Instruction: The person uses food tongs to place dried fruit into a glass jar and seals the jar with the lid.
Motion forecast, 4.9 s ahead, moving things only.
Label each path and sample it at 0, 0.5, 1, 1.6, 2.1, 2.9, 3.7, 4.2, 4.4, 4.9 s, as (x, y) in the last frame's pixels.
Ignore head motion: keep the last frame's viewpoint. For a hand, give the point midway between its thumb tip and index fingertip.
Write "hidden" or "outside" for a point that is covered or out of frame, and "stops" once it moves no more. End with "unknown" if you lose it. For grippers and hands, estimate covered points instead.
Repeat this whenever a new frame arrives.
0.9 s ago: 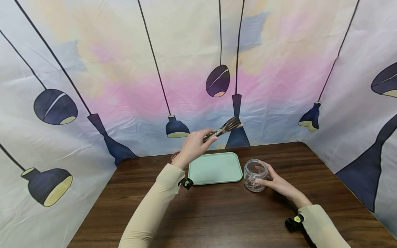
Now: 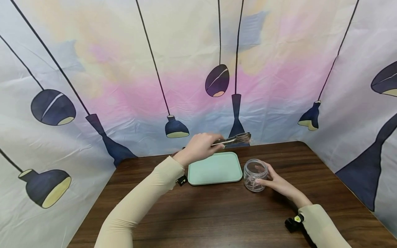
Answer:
metal food tongs: (226, 141) (231, 151) (234, 157) (236, 162) (237, 162) (237, 163) (236, 163) (225, 158) (214, 156) (187, 148)
small piece of dried fruit: (248, 141) (255, 153) (256, 160) (257, 166) hidden hidden hidden hidden hidden hidden
left hand: (221, 144) (225, 153) (229, 159) (231, 165) (232, 166) (232, 165) (232, 165) (219, 160) (211, 158) (185, 150)

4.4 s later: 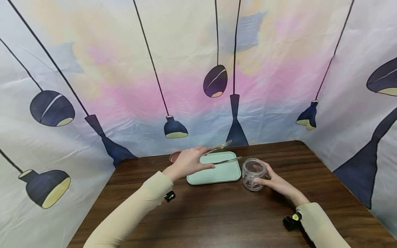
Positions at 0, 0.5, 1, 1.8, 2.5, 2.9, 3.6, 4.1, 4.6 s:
metal food tongs: (213, 156) (185, 148) (146, 149) (127, 169) (129, 179) (132, 180) (131, 181) stops
left hand: (210, 158) (184, 150) (147, 150) (124, 170) (125, 182) (127, 185) stops

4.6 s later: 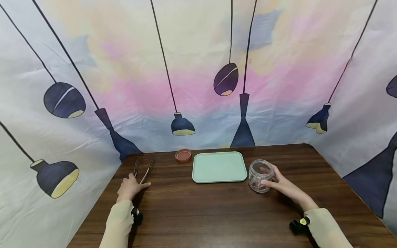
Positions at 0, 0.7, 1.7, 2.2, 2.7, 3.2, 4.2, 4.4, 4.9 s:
reddish-brown jar lid: (183, 156) (183, 156) (183, 156) (183, 156) (184, 155) (187, 154) (199, 147) (206, 148) (226, 157)
left hand: (134, 179) (137, 174) (156, 157) (166, 154) (174, 155) (182, 156) (195, 148) (202, 149) (222, 157)

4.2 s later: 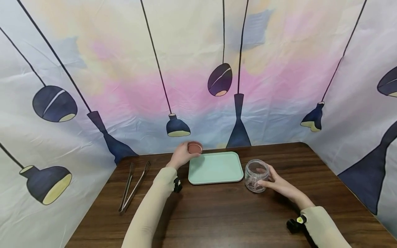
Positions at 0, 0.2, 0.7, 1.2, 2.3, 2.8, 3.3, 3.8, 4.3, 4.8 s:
reddish-brown jar lid: (195, 148) (202, 149) (222, 157) (236, 165) (251, 164) (260, 165) (262, 166) (264, 165) (260, 167) (257, 167)
left hand: (191, 149) (198, 150) (218, 157) (233, 167) (251, 164) (260, 164) (263, 167) (261, 166) (258, 165) (251, 166)

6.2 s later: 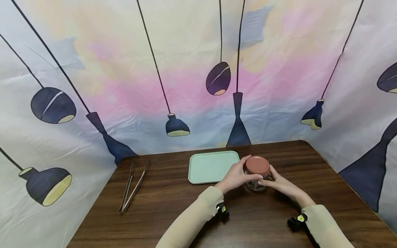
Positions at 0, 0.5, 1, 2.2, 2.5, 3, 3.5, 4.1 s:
reddish-brown jar lid: (257, 166) (257, 166) (257, 168) (259, 167) (257, 167) (257, 168) (258, 167) (256, 176)
clear glass jar: (256, 179) (256, 180) (256, 180) (257, 182) (256, 180) (256, 181) (257, 182) (255, 189)
left hand: (252, 165) (252, 167) (248, 171) (258, 165) (250, 166) (248, 168) (256, 166) (255, 176)
right hand: (259, 171) (257, 171) (258, 172) (257, 172) (257, 172) (257, 172) (256, 172) (256, 179)

